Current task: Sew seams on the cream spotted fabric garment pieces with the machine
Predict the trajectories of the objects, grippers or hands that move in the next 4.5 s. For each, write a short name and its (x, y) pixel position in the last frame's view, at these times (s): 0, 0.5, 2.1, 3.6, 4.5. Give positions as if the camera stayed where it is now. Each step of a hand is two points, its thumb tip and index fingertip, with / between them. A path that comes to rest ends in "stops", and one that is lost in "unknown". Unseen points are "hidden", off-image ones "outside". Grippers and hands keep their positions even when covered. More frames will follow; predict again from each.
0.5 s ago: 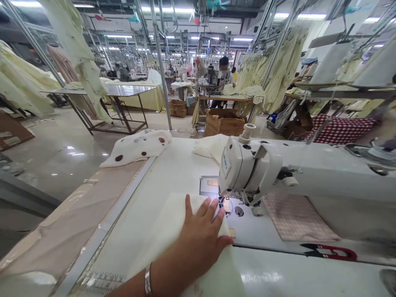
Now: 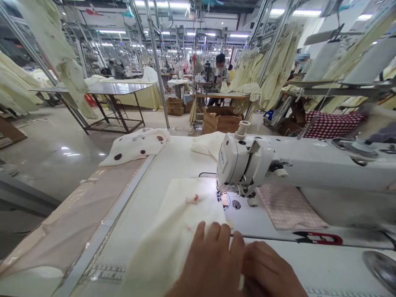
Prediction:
cream spotted fabric garment: (183, 235) (185, 227) (173, 261) (162, 260) (163, 253)
left hand: (248, 256)/(235, 237) (234, 268)/(229, 259) (216, 213)/(216, 215) (205, 229)/(204, 232) (202, 218)/(204, 219)
right hand: (244, 269)/(238, 267) (238, 265)/(231, 255) unknown

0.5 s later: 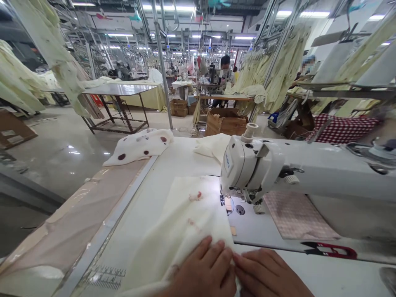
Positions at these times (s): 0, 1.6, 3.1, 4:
cream spotted fabric garment: (186, 231) (173, 266) (162, 265) (163, 258)
left hand: (238, 278)/(231, 267) (219, 217)/(218, 219) (206, 234)/(206, 237) (204, 222)/(206, 224)

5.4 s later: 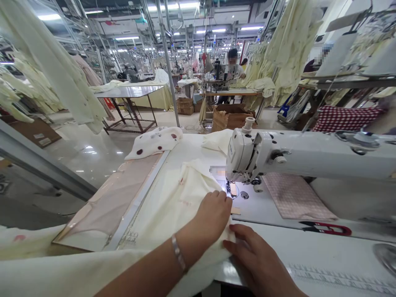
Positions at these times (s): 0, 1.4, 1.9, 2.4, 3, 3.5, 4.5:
cream spotted fabric garment: (179, 219) (189, 196) (183, 183) (196, 209) (171, 199) (171, 200) (175, 201)
left hand: (225, 209)/(227, 208) (227, 219)/(234, 217) (224, 189)/(224, 189) (212, 245)/(224, 233) (204, 214)/(205, 195) (212, 202)/(215, 206) (219, 207)/(217, 215)
right hand: (238, 248)/(225, 241) (235, 226)/(229, 224) (232, 200)/(227, 195) (160, 217)/(158, 197) (215, 257)/(217, 244) (240, 203)/(226, 198) (239, 208)/(231, 207)

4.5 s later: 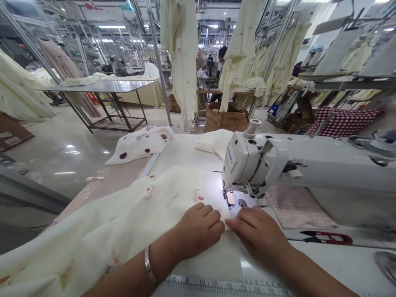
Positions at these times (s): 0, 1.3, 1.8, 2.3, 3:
cream spotted fabric garment: (164, 219) (164, 204) (171, 197) (191, 236) (198, 241)
left hand: (216, 222)/(214, 233) (222, 219)/(227, 211) (222, 202)/(222, 203) unknown

